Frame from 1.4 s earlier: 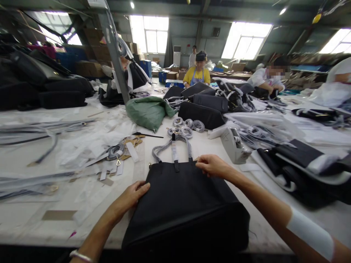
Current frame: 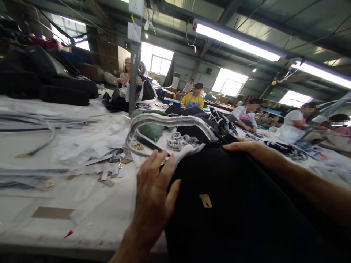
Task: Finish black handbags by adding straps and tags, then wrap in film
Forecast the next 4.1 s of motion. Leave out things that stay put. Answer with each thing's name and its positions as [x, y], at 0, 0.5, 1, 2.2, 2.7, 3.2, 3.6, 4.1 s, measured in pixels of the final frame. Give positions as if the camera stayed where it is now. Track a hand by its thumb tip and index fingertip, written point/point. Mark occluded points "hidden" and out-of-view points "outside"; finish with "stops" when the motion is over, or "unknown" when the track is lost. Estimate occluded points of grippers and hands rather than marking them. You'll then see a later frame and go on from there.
black handbag with film-wrapped handles: [230, 205] [198, 226] [199, 226] [195, 240] [192, 244] [192, 240] [194, 233] [196, 230]
left hand: [177, 182]/[178, 161] [174, 191]/[180, 183] [185, 195]/[184, 200] [194, 208]/[189, 210] [195, 229]/[190, 231] [198, 227]/[192, 228] [184, 174]/[185, 173] [189, 172]/[190, 172]
right hand: [223, 148]/[219, 146] [206, 171]/[203, 169] [205, 170]/[201, 168] [183, 189]/[180, 190] [187, 187]/[182, 188] [190, 192]/[188, 191] [192, 186]/[189, 188] [190, 191]/[190, 191]

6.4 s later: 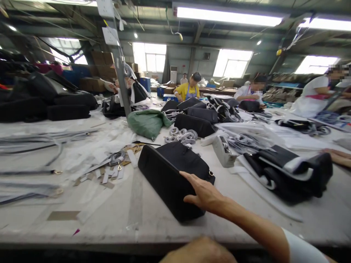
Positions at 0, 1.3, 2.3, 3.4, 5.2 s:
black handbag with film-wrapped handles: [175, 178] [191, 202] [181, 207] [183, 205] hidden
left hand: outside [158, 167]/[160, 165] [150, 174]/[152, 170] [170, 191]/[170, 183] unknown
right hand: [186, 201]/[180, 174] [188, 189]/[192, 194] [172, 199]/[181, 199] [199, 161]/[203, 172] unknown

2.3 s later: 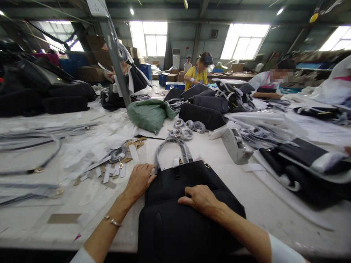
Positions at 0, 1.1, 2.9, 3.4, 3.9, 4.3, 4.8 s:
black handbag with film-wrapped handles: [189, 210] [191, 206] hidden [168, 189] [189, 216] [191, 219] [191, 220]
left hand: [153, 173]/[155, 168] [176, 192]/[176, 182] unknown
right hand: [178, 201]/[188, 199] [207, 157]/[211, 169] unknown

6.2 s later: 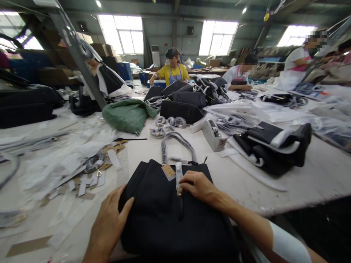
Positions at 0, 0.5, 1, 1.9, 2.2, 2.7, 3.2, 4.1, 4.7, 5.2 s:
black handbag with film-wrapped handles: [177, 212] [176, 209] [187, 175] [180, 196] [195, 183] [190, 180] [191, 174] [186, 167] [187, 158] [187, 164]
left hand: [129, 199]/[125, 188] [132, 197]/[137, 194] [174, 212]/[186, 209] unknown
right hand: [182, 184]/[180, 187] [168, 252]/[159, 211] [190, 152]/[188, 148] [228, 210]/[229, 216] [220, 196]/[218, 174] [222, 203]/[220, 185] [222, 197]/[226, 189] [208, 193]/[211, 165] [207, 183]/[202, 181] [212, 176]/[206, 181]

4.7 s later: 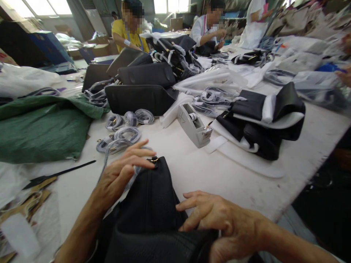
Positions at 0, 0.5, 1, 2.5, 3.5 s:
black handbag with film-wrapped handles: [154, 223] [159, 225] [149, 229] [144, 227] [149, 235]
left hand: [140, 164]/[154, 167] outside/[161, 227] [176, 262]/[174, 246] [135, 174]/[140, 187] [155, 159]/[150, 166]
right hand: outside outside/[203, 254] [164, 222]/[163, 207] [145, 193]/[149, 183] [176, 175]/[178, 186]

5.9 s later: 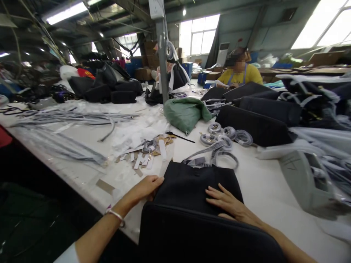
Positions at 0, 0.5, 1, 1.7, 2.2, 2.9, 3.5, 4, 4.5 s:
black handbag with film-wrapped handles: [200, 216] [197, 205] [201, 207] [199, 214] [200, 217] [202, 213] [201, 210] [203, 198] [203, 198]
left hand: [166, 178]/[161, 186] [169, 170]/[176, 180] [176, 175]/[171, 175] [177, 177]/[177, 196] [154, 196]/[167, 194] [166, 184]/[164, 180] [166, 189]/[168, 182] [190, 150]/[186, 157] [207, 150]/[204, 148]
right hand: [218, 216]/[207, 200] [220, 215]/[208, 200] [221, 219]/[208, 204] [227, 211]/[215, 203] [266, 258]/[244, 221] [246, 207]/[251, 220] [203, 207]/[197, 187] [186, 214]/[178, 194] [186, 218]/[179, 194]

